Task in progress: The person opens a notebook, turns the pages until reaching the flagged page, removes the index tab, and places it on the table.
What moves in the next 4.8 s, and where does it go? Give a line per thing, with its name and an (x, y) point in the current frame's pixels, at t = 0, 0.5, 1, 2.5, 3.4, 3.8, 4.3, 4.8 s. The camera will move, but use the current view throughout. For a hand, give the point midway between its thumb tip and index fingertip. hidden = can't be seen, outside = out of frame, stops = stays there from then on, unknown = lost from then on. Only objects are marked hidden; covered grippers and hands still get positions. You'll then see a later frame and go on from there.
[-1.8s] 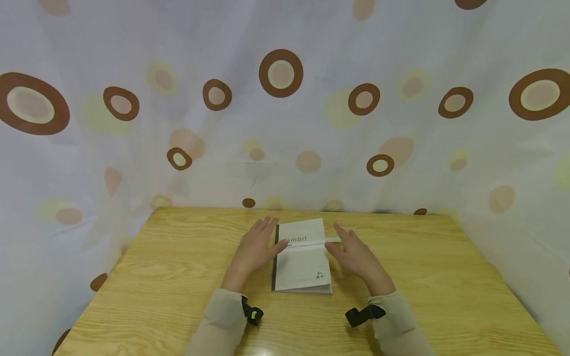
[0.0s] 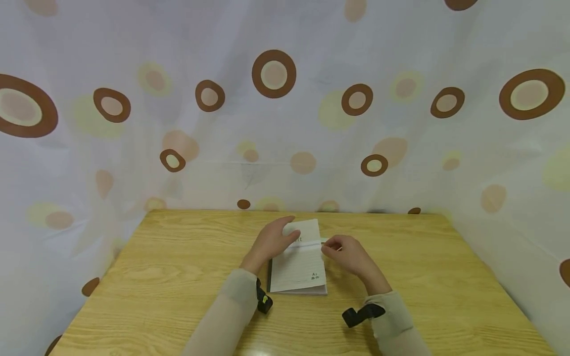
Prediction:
right hand: (331, 245) (330, 249) (330, 256) (324, 247) (309, 239) (302, 239) (293, 244) (284, 253)

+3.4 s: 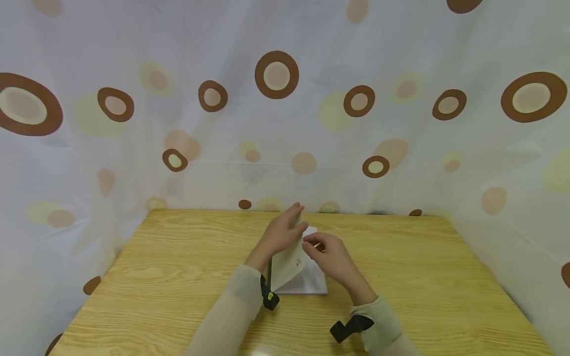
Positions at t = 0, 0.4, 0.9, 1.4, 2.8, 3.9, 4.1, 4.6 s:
white Gambol notebook: (294, 258) (292, 259) (290, 257) (287, 257) (275, 255) (270, 256) stops
left hand: (315, 212) (308, 212) (297, 212) (284, 218) (252, 235) (239, 247) (237, 249) (234, 254)
right hand: (311, 240) (303, 240) (294, 245) (285, 254) (291, 256) (314, 233) (317, 231) (320, 230)

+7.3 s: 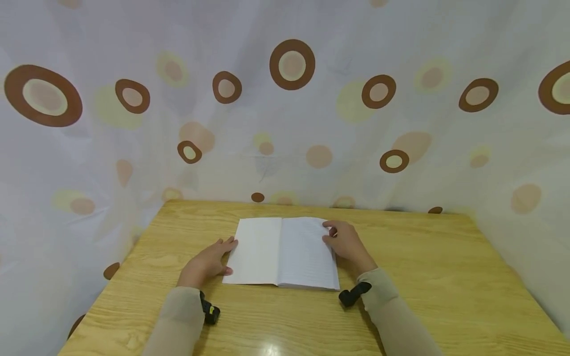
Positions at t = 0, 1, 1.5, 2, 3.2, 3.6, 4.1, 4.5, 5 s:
right hand: (331, 229) (330, 231) (329, 230) (323, 221) (296, 236) (288, 243) (280, 258) (280, 261) (278, 263)

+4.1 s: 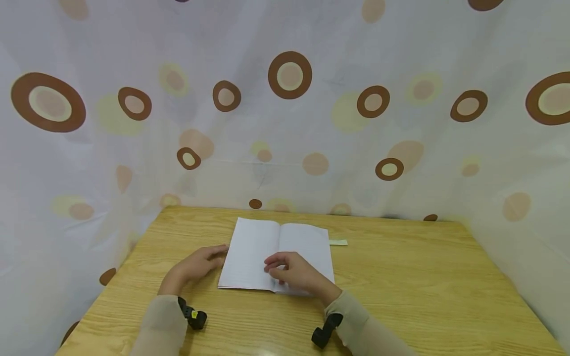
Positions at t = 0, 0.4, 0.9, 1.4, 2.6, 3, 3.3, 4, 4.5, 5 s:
right hand: (277, 264) (276, 267) (275, 269) (276, 270) (297, 249) (311, 242) (315, 242) (324, 240) (329, 240) (330, 245)

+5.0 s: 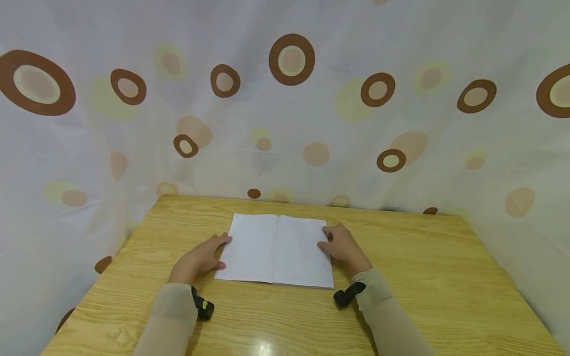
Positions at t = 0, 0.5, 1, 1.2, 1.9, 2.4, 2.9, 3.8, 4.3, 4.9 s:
right hand: (329, 236) (328, 238) (331, 236) (331, 232) (328, 228) (327, 227) (325, 222) (324, 222) (315, 219) (301, 223)

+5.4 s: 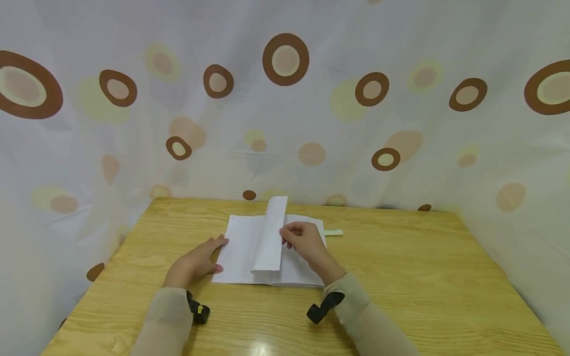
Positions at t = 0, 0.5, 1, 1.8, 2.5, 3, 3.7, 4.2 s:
right hand: (290, 229) (284, 236) (274, 250) (273, 256) (277, 252) (298, 242) (313, 236) (321, 233)

